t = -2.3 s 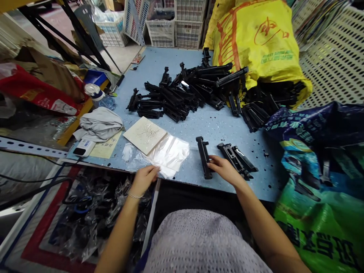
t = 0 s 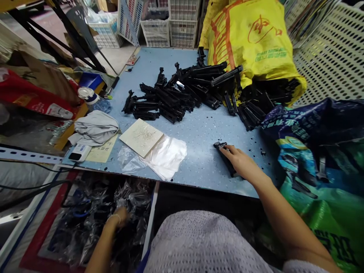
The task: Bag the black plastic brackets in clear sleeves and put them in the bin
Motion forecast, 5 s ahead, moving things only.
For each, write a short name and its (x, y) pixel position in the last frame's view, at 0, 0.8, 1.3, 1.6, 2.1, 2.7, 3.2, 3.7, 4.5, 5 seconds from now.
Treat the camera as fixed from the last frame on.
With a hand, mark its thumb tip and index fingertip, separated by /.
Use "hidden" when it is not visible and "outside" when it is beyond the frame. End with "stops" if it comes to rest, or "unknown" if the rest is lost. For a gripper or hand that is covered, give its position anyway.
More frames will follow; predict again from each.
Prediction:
black plastic bracket: (227, 158) (190, 152) (174, 151) (151, 173) (119, 206) hidden hidden hidden hidden hidden
black plastic bracket: (240, 161) (240, 161) (240, 161) (240, 161) (240, 161) (240, 161) (213, 152) (178, 159) (156, 177) hidden
clear plastic sleeve: (168, 157) (171, 156) (171, 149) (151, 169) (128, 201) hidden hidden hidden hidden hidden
clear plastic sleeve: hidden hidden hidden hidden hidden (168, 156) (172, 156) (170, 156) (156, 169) hidden
left hand: (141, 201)/(139, 199) (166, 155)/(170, 153) (178, 171)/(184, 156) (160, 183)/(161, 169) (115, 210)/(111, 201) (149, 181)/(148, 175) (174, 154)/(171, 155) (158, 151)/(164, 142) (154, 189)/(159, 187) unknown
right hand: (233, 158)/(219, 148) (194, 154)/(189, 154) (177, 155)/(175, 153) (163, 176)/(156, 173) (160, 206)/(143, 201) (222, 171)/(212, 165) (211, 157)/(207, 154) (180, 164)/(178, 164) (165, 167)/(161, 161) (166, 194)/(159, 194)

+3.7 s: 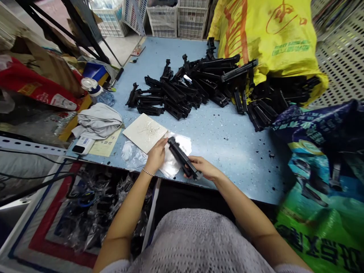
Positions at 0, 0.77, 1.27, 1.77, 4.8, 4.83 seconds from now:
black plastic bracket: (182, 158) (160, 175) hidden hidden hidden hidden
clear plastic sleeve: (173, 154) (159, 167) hidden hidden hidden hidden
left hand: (162, 149)/(169, 140) (157, 188)/(162, 187) unknown
right hand: (185, 164)/(182, 163) (168, 166)/(165, 160) (170, 195)/(163, 194) (176, 123)/(177, 116) (209, 119)/(210, 125) (210, 114)/(212, 119)

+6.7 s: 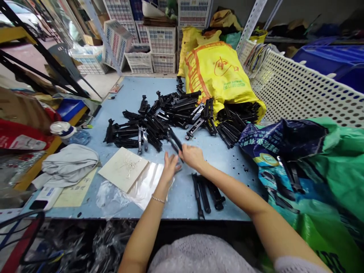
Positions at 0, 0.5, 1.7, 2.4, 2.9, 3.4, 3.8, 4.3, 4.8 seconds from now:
black plastic bracket: (175, 141) (178, 168) (193, 194) (193, 194) (193, 194) (193, 194) (193, 194) hidden hidden
black plastic bracket: hidden hidden (181, 163) (190, 193) stops
black plastic bracket: hidden hidden hidden (227, 134) (187, 152) (176, 164) (185, 146) (182, 148) (186, 162)
left hand: (178, 156)/(173, 151) (178, 164)/(182, 162) (179, 159)/(184, 156) (177, 167)/(175, 159) (186, 154)/(187, 151) (182, 162)/(180, 158) (178, 171)/(180, 165) (167, 157)/(189, 162) (176, 155)/(173, 145)
right hand: (180, 151)/(183, 150) (181, 150)/(183, 156) (184, 172)/(189, 173) (233, 135)/(236, 136) (194, 158)/(192, 159) (182, 147)/(183, 156) (189, 148)/(190, 152) (190, 151)/(192, 159) (186, 149)/(189, 157)

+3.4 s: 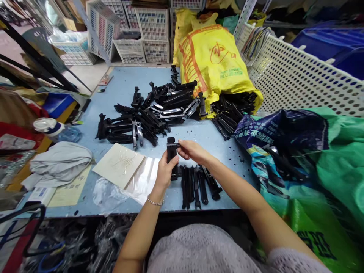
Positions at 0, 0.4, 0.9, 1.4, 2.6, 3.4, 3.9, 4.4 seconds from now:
black plastic bracket: (172, 158) (180, 141) (179, 144) (183, 159) (194, 184) stops
black plastic bracket: hidden hidden hidden hidden (158, 123) (173, 165) stops
left hand: (178, 156)/(176, 152) (175, 165)/(177, 159) (162, 152)/(186, 156) (172, 149)/(169, 139) (156, 135)/(153, 128) (180, 169)/(171, 150) (180, 170)/(169, 149) (178, 167)/(170, 147)
right hand: (178, 140)/(179, 150) (185, 141)/(186, 145) (186, 144)/(189, 152) (182, 143)/(185, 150) (202, 148)/(198, 144) (180, 149)/(182, 154) (180, 155)/(183, 154) (180, 153)/(182, 153)

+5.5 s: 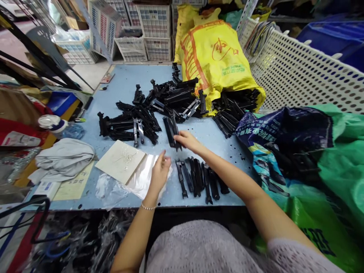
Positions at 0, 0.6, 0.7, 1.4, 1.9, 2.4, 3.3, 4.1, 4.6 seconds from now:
black plastic bracket: (172, 131) (171, 161) (171, 164) (184, 181) (183, 165) (171, 183) (174, 160) (145, 185) hidden
clear plastic sleeve: hidden hidden hidden hidden hidden (149, 178) (153, 180) (139, 186) hidden
left hand: (169, 159)/(168, 152) (171, 155)/(171, 148) (173, 157)/(174, 152) (184, 196)/(183, 170) (195, 181)/(198, 160) (173, 169)/(169, 161) (156, 179)/(155, 180) (153, 207)/(157, 189) unknown
right hand: (173, 137)/(178, 141) (179, 156)/(180, 161) (177, 151)/(178, 146) (185, 170)/(188, 177) (181, 174)/(184, 181) (212, 174)/(211, 161) (176, 173)/(172, 173) (157, 193)/(158, 198) (191, 181)/(196, 176)

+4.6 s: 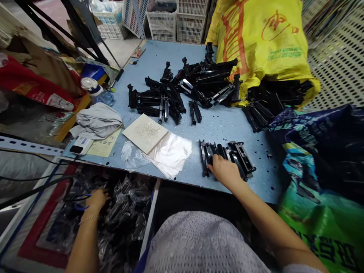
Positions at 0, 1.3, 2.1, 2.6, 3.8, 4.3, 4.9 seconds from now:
black plastic bracket: (206, 158) (188, 142) (188, 140) (174, 154) hidden hidden hidden
black plastic bracket: (222, 154) (222, 154) (222, 154) (222, 154) (210, 158) (191, 141) (180, 141)
right hand: (210, 165)/(216, 162) (187, 150)/(183, 148) (189, 150)/(187, 147) (181, 159)/(181, 151) (218, 149)/(210, 148) (193, 150)/(186, 152) (184, 151)/(182, 151)

